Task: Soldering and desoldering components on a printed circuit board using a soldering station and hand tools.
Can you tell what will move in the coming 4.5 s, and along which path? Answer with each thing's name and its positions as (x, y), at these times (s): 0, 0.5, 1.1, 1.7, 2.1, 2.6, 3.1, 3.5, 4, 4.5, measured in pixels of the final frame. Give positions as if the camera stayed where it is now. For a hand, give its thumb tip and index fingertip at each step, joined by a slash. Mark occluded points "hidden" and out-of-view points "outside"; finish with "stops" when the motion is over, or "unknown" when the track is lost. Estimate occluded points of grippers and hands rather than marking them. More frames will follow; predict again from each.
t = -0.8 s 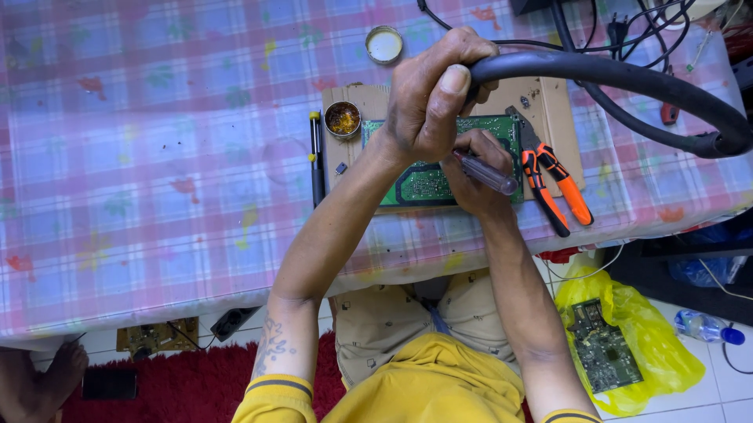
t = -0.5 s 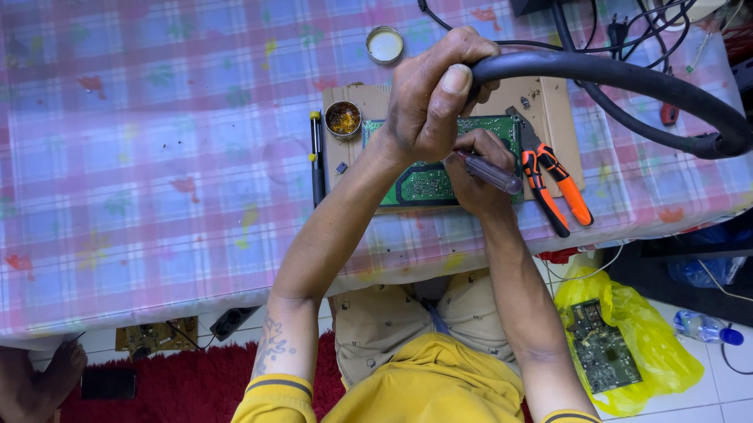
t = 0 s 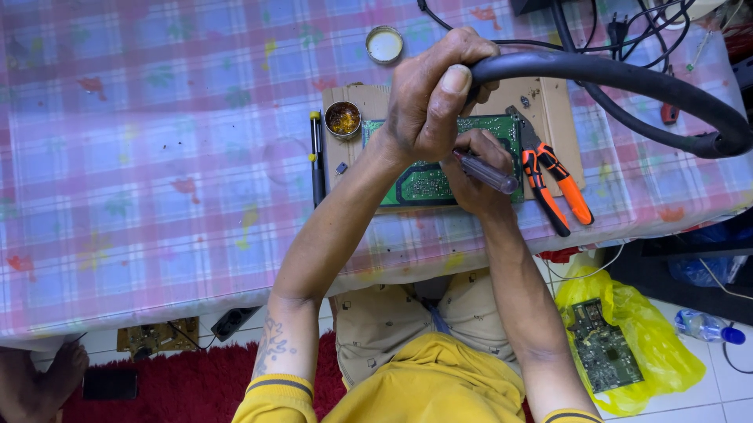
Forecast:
clear-handled screwdriver: (482, 172) (490, 170) (489, 170) (536, 156) (534, 162) (524, 169) (497, 168) (501, 168) (492, 165) (496, 159)
right hand: (440, 149)/(452, 155) (453, 150)/(456, 152) (450, 150)/(453, 153) (513, 139)/(507, 141) (512, 143)/(506, 145) (504, 151)/(499, 153) (474, 154)/(473, 150) (476, 154)/(475, 151) (465, 147)/(464, 146) (473, 142)/(471, 136)

